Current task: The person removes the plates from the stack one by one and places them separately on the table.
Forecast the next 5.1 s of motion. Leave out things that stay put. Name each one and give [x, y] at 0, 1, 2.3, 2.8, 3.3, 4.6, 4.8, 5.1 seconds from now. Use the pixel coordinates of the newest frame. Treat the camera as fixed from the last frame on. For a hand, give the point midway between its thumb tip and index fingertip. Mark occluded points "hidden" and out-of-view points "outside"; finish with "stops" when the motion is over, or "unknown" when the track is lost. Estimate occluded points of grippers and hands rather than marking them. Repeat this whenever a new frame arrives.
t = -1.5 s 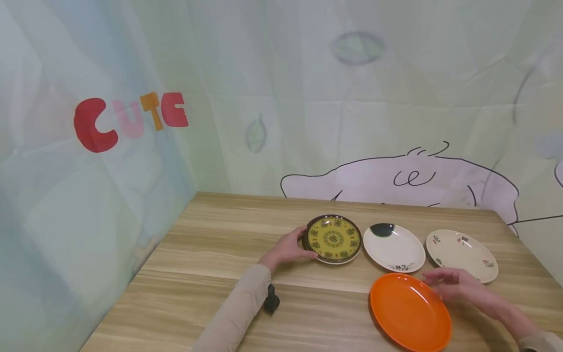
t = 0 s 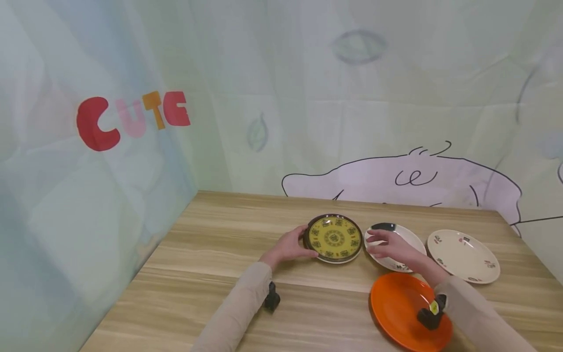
left hand: [302, 238] [303, 238] [303, 235] [302, 234] [299, 232] [294, 231] stops

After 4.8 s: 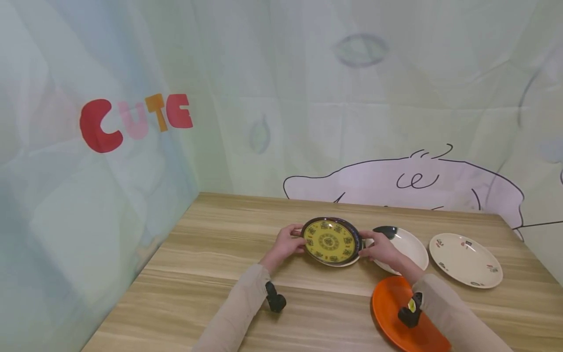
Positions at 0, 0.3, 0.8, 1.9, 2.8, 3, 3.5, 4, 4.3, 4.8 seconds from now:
yellow patterned plate with dark rim: [328, 241] [326, 239] [314, 234] [285, 229] [278, 235] stops
left hand: [295, 233] [291, 232] [280, 228] [252, 227] [244, 232] [245, 233] stops

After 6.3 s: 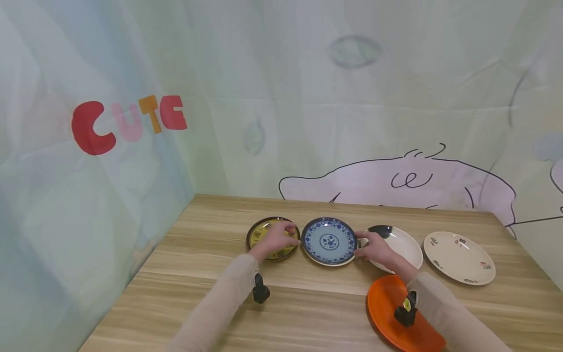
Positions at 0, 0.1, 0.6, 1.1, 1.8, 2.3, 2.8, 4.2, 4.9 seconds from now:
blue patterned plate: [329, 241] [329, 241] [329, 241] [329, 241] [329, 241] [329, 241] [329, 241] [324, 240] [311, 234]
left hand: [288, 233] [289, 233] [293, 233] [295, 233] [298, 236] [299, 236] [298, 234] [292, 229] [278, 226]

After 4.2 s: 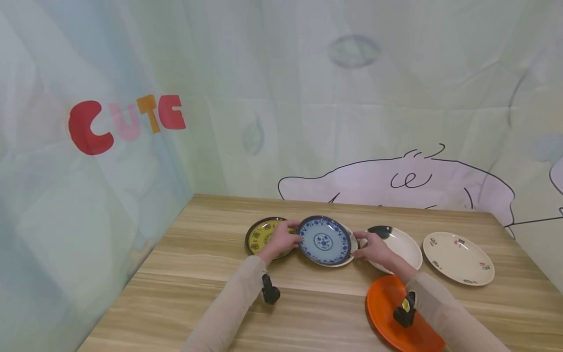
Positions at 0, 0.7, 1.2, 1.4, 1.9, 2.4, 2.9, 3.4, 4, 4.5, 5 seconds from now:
blue patterned plate: [324, 241] [310, 234] [293, 232] [286, 232] [266, 230] [249, 228] [232, 227] [220, 232] [218, 235] stops
left hand: [291, 230] [277, 226] [260, 226] [252, 227] [232, 227] [214, 226] [198, 228] [185, 234] [184, 238] [185, 240] [185, 243]

